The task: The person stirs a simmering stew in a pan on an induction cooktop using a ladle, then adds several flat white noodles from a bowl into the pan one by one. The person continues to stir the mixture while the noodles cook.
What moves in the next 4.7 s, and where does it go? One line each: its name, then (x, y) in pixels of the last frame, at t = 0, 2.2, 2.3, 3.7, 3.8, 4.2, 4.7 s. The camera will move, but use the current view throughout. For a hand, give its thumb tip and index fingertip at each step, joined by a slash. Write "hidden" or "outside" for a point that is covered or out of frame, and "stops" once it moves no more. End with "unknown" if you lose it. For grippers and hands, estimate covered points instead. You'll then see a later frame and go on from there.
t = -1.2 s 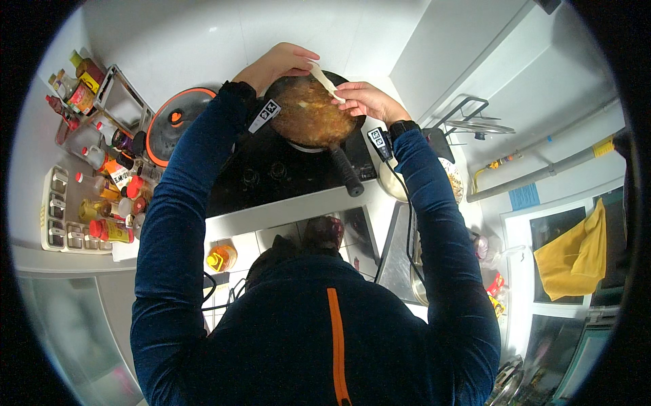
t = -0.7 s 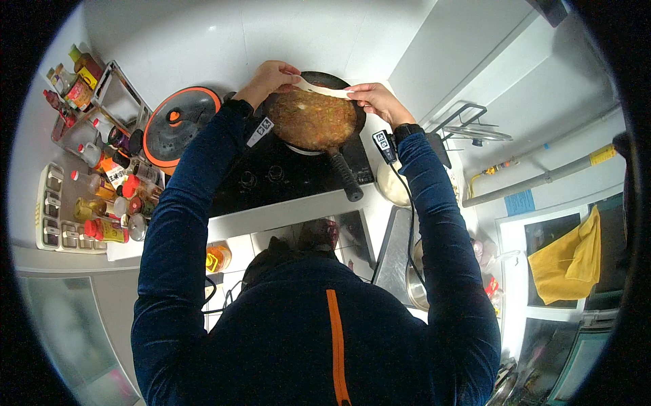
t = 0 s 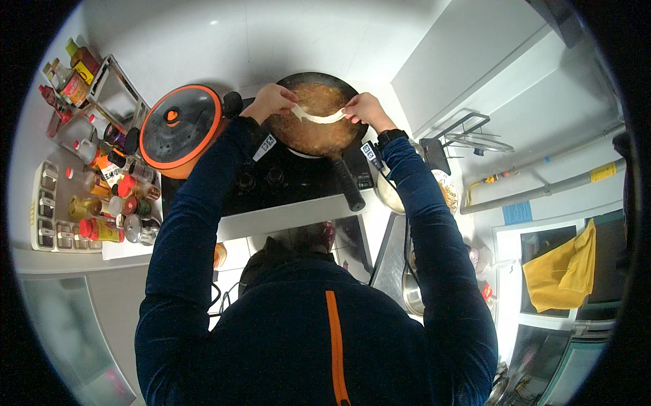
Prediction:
left hand: (293, 105)/(295, 102) (297, 105)/(302, 106) (297, 106)/(302, 106) (328, 71)/(328, 68) (326, 69)/(326, 68) (320, 66)/(321, 69) (319, 70)/(323, 74)
right hand: (344, 110)/(348, 114) (391, 179)/(394, 175) (391, 179)/(395, 175) (333, 71)/(333, 70) (334, 69)/(334, 69) (345, 74)/(339, 68) (341, 79)/(341, 79)

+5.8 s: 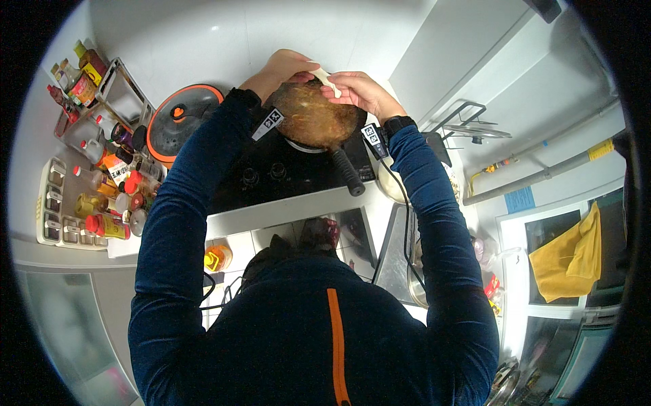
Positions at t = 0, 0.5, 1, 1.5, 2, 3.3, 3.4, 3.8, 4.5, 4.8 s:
flat white noodle: (324, 80) (325, 79) (325, 79) (320, 115) (300, 131) stops
flat white noodle: hidden hidden hidden hidden hidden (410, 170) (409, 146) (344, 68) (327, 54) (327, 54)
left hand: (319, 65)/(316, 67) (323, 63)/(318, 70) (316, 64)/(316, 69) (304, 104)/(299, 111) (286, 121)/(282, 118) (295, 103)/(297, 105) (300, 101)/(302, 102) (334, 71)/(338, 71) (328, 53)/(324, 56) (326, 50)/(327, 56)
right hand: (331, 79)/(326, 80) (334, 92)/(325, 93) (344, 88)/(339, 90) (342, 112)/(345, 114) (361, 112)/(370, 116) (405, 163)/(406, 165) (407, 146)/(406, 146) (349, 70)/(346, 63) (336, 52)/(334, 53) (336, 53)/(334, 56)

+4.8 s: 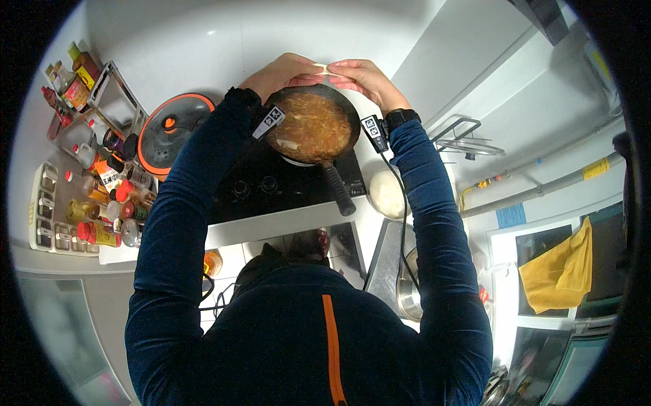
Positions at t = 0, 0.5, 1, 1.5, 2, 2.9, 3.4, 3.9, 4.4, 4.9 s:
flat white noodle: (322, 69) (327, 83) (328, 82) (321, 77) (323, 73) (322, 82) (316, 93) (318, 116) stops
left hand: (322, 65)/(323, 70) (327, 70)/(324, 78) (325, 70)/(319, 76) (314, 66)/(310, 66) (304, 63)/(300, 64) (290, 71)/(293, 76) (288, 82)/(289, 85) (282, 92)/(281, 92) (279, 92)/(283, 93) (267, 134)/(275, 134)
right hand: (332, 67)/(330, 70) (322, 75)/(323, 80) (325, 73)/(322, 74) (327, 83)/(327, 85) (346, 81)/(341, 78) (353, 82)/(347, 77) (342, 91)/(347, 93) (362, 110)/(365, 108) (401, 190)/(401, 186) (375, 194)/(382, 193)

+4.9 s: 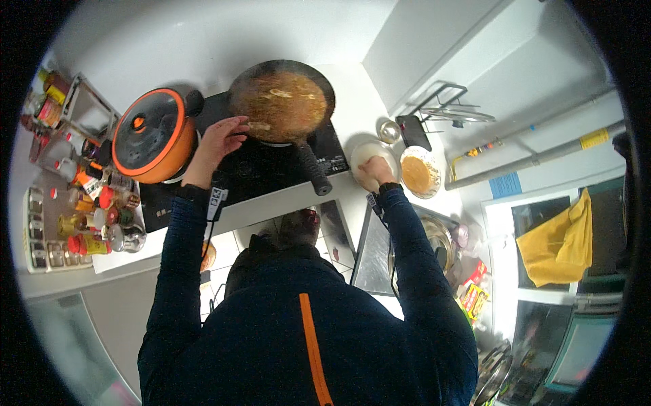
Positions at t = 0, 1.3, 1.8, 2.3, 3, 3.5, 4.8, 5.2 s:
flat white noodle: hidden (371, 116) (299, 60) (280, 45) (286, 41) stops
left hand: (234, 118)/(244, 118) (277, 104)/(289, 102) (293, 66)/(299, 61) (287, 46)/(290, 47) (272, 35)/(281, 35) (264, 34)/(271, 38) (246, 35)/(257, 37) (245, 35)/(255, 36)
right hand: (359, 169)/(367, 168) (380, 115)/(375, 110) (302, 57)/(302, 55) (288, 48)/(287, 51) (302, 42)/(299, 44) (311, 45)/(302, 43) (328, 40)/(324, 42) (334, 38)/(330, 45)

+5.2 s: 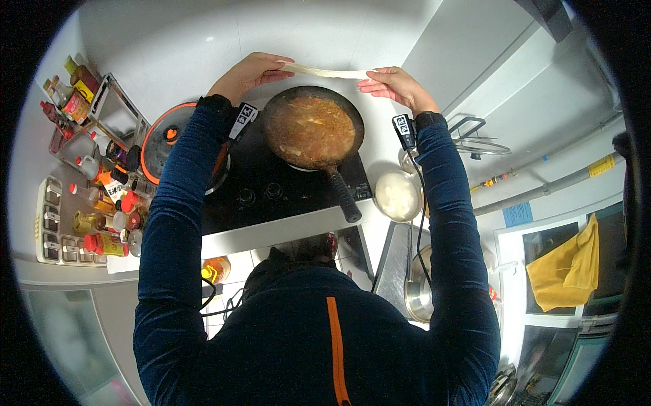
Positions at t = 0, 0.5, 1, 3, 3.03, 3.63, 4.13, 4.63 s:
flat white noodle: (325, 73) (326, 78) (317, 126) (343, 138) stops
flat white noodle: hidden hidden hidden hidden hidden (389, 114) (331, 74) (329, 69)
left hand: (285, 61)/(293, 62) (279, 68)/(284, 67) (289, 111)/(288, 109) (270, 183)/(277, 193) (270, 182)/(277, 193) (312, 121)/(318, 125) (315, 71)/(323, 72) (320, 72)/(322, 72)
right hand: (368, 71)/(363, 77) (369, 80)/(369, 85) (344, 117)/(349, 119) (386, 208)/(389, 203) (385, 207)/(390, 203) (385, 122)/(386, 118) (324, 80)/(325, 72) (331, 71)/(330, 67)

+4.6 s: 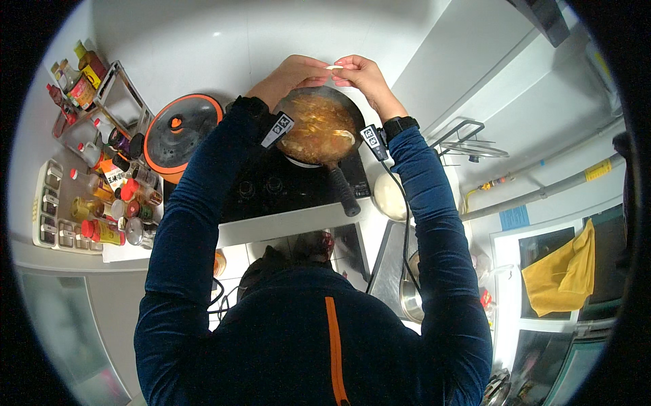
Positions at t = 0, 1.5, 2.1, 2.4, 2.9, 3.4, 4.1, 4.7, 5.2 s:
flat white noodle: (335, 67) (330, 80) (329, 75) (329, 77) (327, 83) (329, 91) stops
left hand: (326, 69)/(328, 70) (328, 75)/(327, 77) (330, 76)/(324, 78) (331, 77)/(327, 78) (331, 82)/(328, 84) (333, 89)/(329, 90) (327, 87)/(324, 89) (329, 88)/(326, 87) (318, 86)/(321, 87)
right hand: (336, 69)/(336, 65) (332, 78)/(332, 79) (332, 76)/(329, 75) (332, 77)/(330, 76) (331, 81)/(333, 80) (332, 86)/(332, 85) (330, 86)/(329, 85) (334, 84)/(333, 84) (342, 91)/(335, 85)

